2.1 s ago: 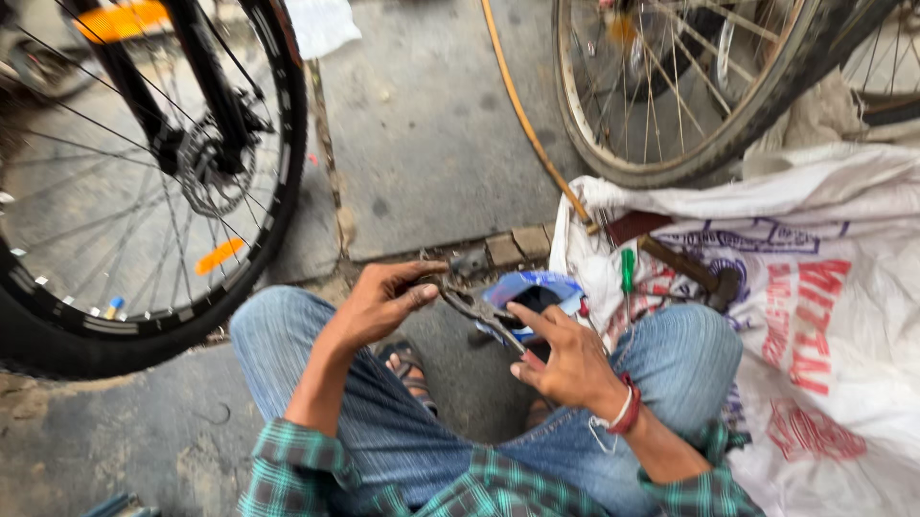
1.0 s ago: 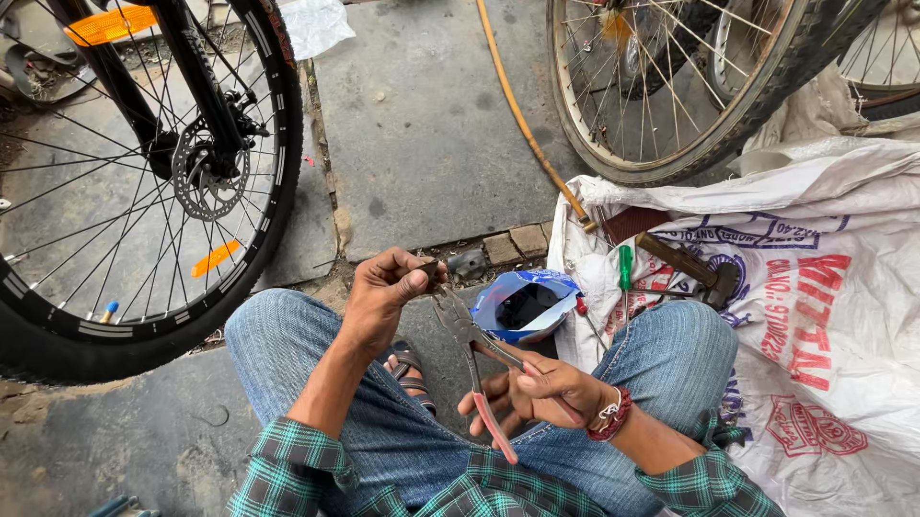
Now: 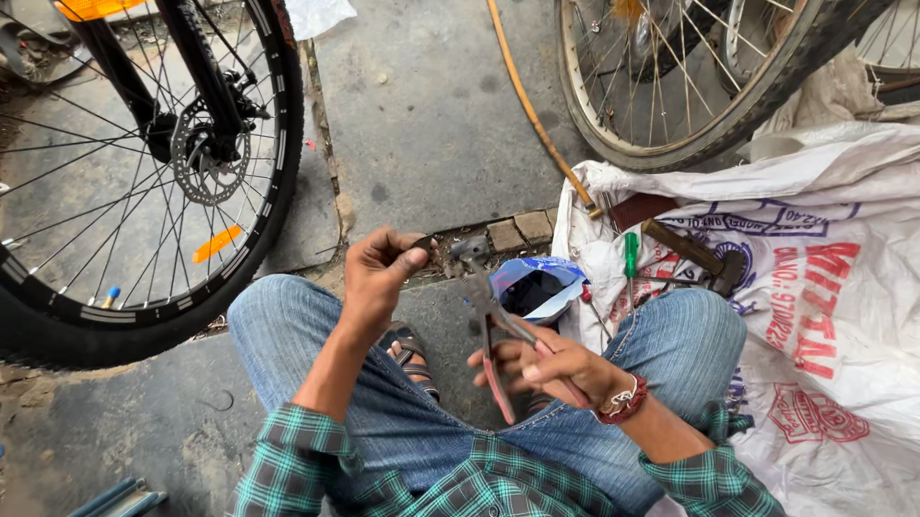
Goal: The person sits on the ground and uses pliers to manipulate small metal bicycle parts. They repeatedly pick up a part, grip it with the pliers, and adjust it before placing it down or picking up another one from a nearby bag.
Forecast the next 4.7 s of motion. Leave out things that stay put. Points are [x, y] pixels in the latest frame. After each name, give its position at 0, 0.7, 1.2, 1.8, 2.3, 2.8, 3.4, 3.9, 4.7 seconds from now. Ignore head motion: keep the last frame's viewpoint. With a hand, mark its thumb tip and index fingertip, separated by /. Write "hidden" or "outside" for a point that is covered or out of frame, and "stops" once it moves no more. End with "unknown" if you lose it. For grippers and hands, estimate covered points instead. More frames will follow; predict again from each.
red-handled pliers: [502, 326] [488, 304] [545, 312] [537, 305] [527, 310] [521, 311] [535, 298] [544, 297] [548, 298]
metal tube valve with round rubber base: [425, 247] [433, 263] [462, 297] [498, 311] [501, 323] [494, 318] [499, 313] [503, 313] [509, 312]
left hand: [424, 254]/[422, 249] [440, 271]/[436, 266] [462, 306]/[480, 278] [501, 322]/[503, 306] [500, 311]/[497, 297] [494, 313]/[502, 287] [496, 307]/[494, 285] [496, 308]/[494, 279] [505, 311]/[505, 286]
right hand: [530, 373]/[481, 318] [510, 378]/[494, 302] [512, 337]/[527, 324] [506, 321]/[510, 310] [500, 338]/[503, 321] [502, 335]/[504, 315] [507, 324]/[517, 304] [510, 323]/[524, 299] [513, 323]/[526, 301]

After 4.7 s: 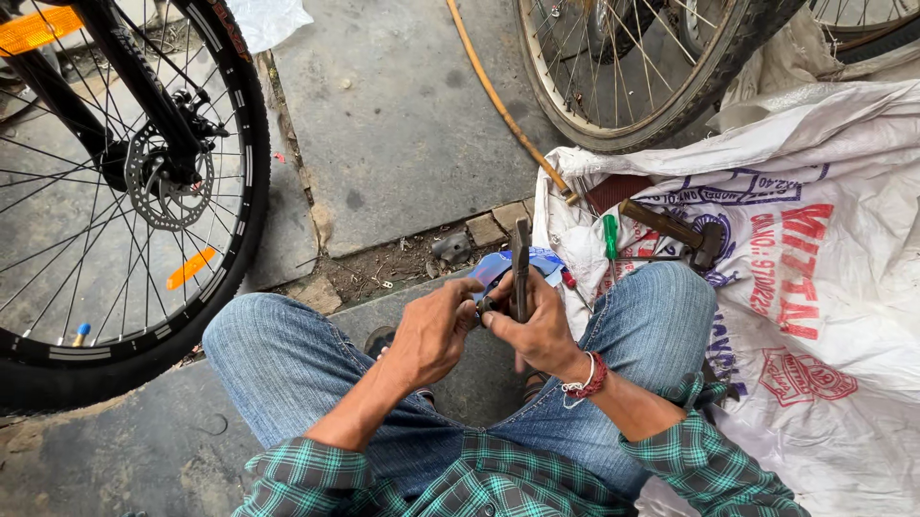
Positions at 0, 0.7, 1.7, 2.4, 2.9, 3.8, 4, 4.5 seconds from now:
left hand: [476, 305]/[474, 280] [470, 296]/[470, 282] [470, 299]/[467, 278] [468, 301]/[467, 284] [475, 302]/[476, 277] [473, 326]/[480, 304] [465, 322]/[482, 302] [453, 329]/[483, 302]

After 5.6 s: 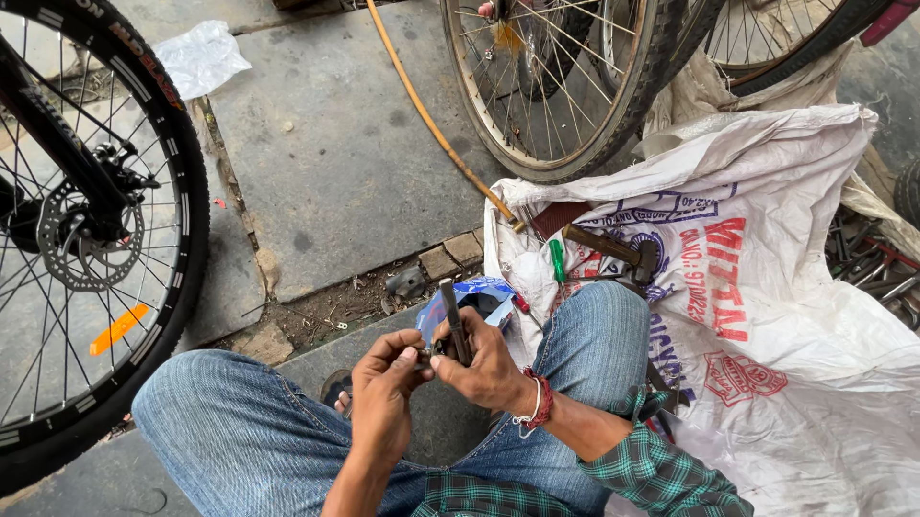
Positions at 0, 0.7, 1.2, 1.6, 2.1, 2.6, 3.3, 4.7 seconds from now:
red-handled pliers: [459, 337] [464, 338] [470, 332] [469, 333] [476, 320] [470, 332] [476, 339] [468, 311]
metal tube valve with round rubber base: [427, 356] [435, 354] [437, 343] [431, 350] [432, 349] [428, 347] [434, 347] [382, 349]
left hand: [409, 347]/[419, 339] [419, 343]/[426, 345] [427, 346]/[427, 338] [415, 333]/[424, 360] [422, 351]/[425, 344] [397, 326]/[414, 352] [436, 359]/[424, 343] [359, 331]/[368, 339]
right hand: [440, 362]/[445, 339] [441, 359]/[447, 338] [446, 356]/[454, 332] [444, 358]/[451, 333] [448, 355]/[456, 324] [442, 354]/[454, 330] [446, 355]/[457, 333] [467, 365]/[446, 318]

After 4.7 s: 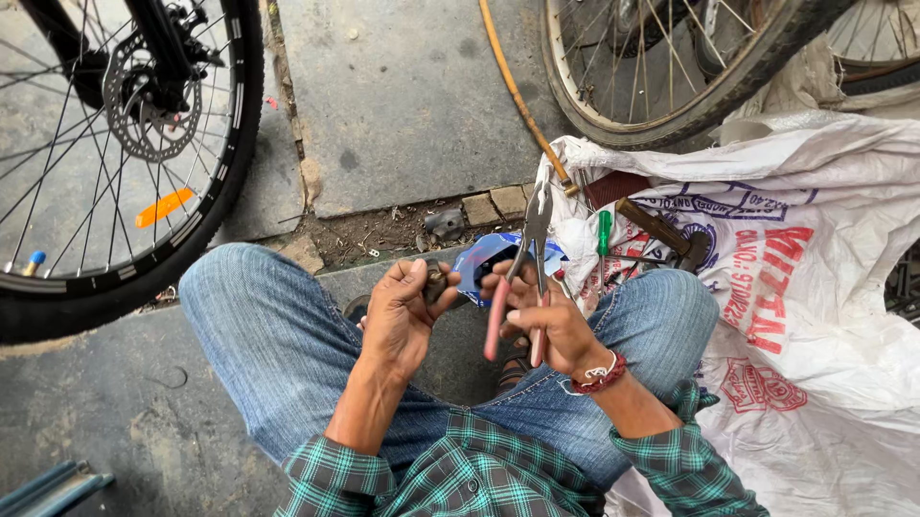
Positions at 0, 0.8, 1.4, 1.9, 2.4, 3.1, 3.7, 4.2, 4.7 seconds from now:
red-handled pliers: [528, 264] [490, 294] [497, 312] [486, 327] [475, 331] [470, 305] [482, 324] [468, 304] [482, 304]
metal tube valve with round rubber base: [434, 283] [424, 286] [435, 300] [429, 315] [417, 318] [407, 277] [412, 309] [416, 299] [413, 309]
left hand: [416, 260]/[423, 270] [404, 269]/[409, 275] [414, 287]/[445, 270] [434, 334]/[435, 328] [430, 328]/[424, 304] [431, 288]/[425, 261] [424, 308]/[427, 295] [423, 300]/[429, 287] [416, 310]/[433, 299]
right hand: [517, 317]/[502, 267] [504, 316]/[491, 266] [490, 328]/[502, 293] [500, 345]/[487, 313] [512, 353]/[492, 315] [509, 326]/[496, 286] [515, 335]/[495, 297] [519, 329]/[491, 285] [528, 326]/[499, 283]

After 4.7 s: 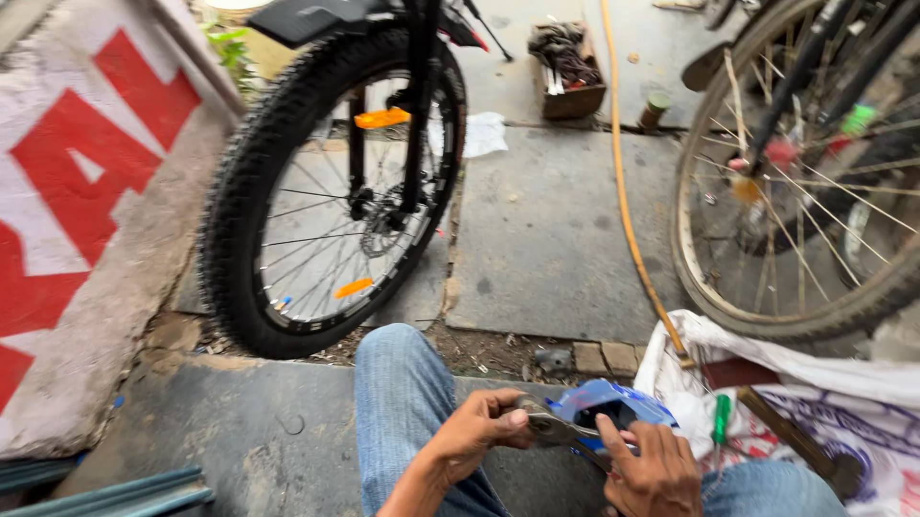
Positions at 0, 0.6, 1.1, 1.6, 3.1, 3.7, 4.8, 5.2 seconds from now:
red-handled pliers: [579, 432] [599, 427] [600, 420] [595, 426] [610, 407] [609, 414] [579, 436] [580, 436]
metal tube valve with round rubber base: [520, 414] [514, 389] [546, 425] [550, 432] [568, 436] [540, 396] [539, 385] [538, 386]
left hand: [525, 414]/[538, 411] [512, 400]/[517, 378] [545, 435]/[551, 417] [552, 444]/[560, 425] [560, 454]/[572, 413] [530, 402]/[533, 387] [543, 397]/[539, 363] [543, 400]/[543, 368]
right hand: [622, 470]/[600, 415] [609, 471]/[605, 406] [564, 443]/[581, 426] [566, 443]/[580, 422] [584, 456]/[585, 406] [591, 442]/[584, 398] [588, 476]/[582, 402] [588, 480]/[579, 405]

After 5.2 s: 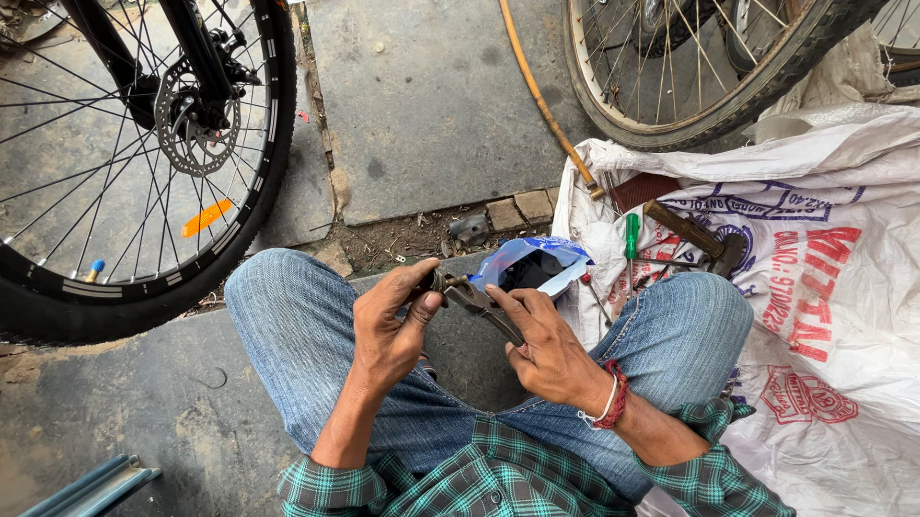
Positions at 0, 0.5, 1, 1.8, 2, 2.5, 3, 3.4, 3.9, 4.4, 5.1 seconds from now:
red-handled pliers: [496, 313] [494, 322] [488, 345] [568, 261] [582, 270] [689, 308] [672, 280] [556, 299] [555, 313] [542, 298] [547, 308]
metal tube valve with round rubber base: [436, 281] [438, 298] [440, 304] [368, 286] [391, 270] [439, 288] [455, 285] [467, 306] [501, 314] [505, 313] [494, 319]
left hand: [444, 295]/[436, 261] [436, 281]/[435, 287] [437, 307]/[428, 308] [341, 263]/[356, 271] [376, 261]/[374, 256] [422, 285]/[435, 256] [461, 301]/[459, 265] [471, 320]/[475, 279] [507, 357]/[501, 300] [505, 336]/[495, 306] [502, 333]/[489, 311]
right hand: [512, 350]/[489, 284] [508, 358]/[493, 303] [500, 384]/[479, 327] [556, 307]/[561, 255] [577, 307]/[588, 255] [699, 340]/[716, 291] [646, 323]/[669, 274] [516, 325]/[523, 312] [513, 314]/[527, 307] [508, 319]/[513, 297] [505, 322]/[507, 316]

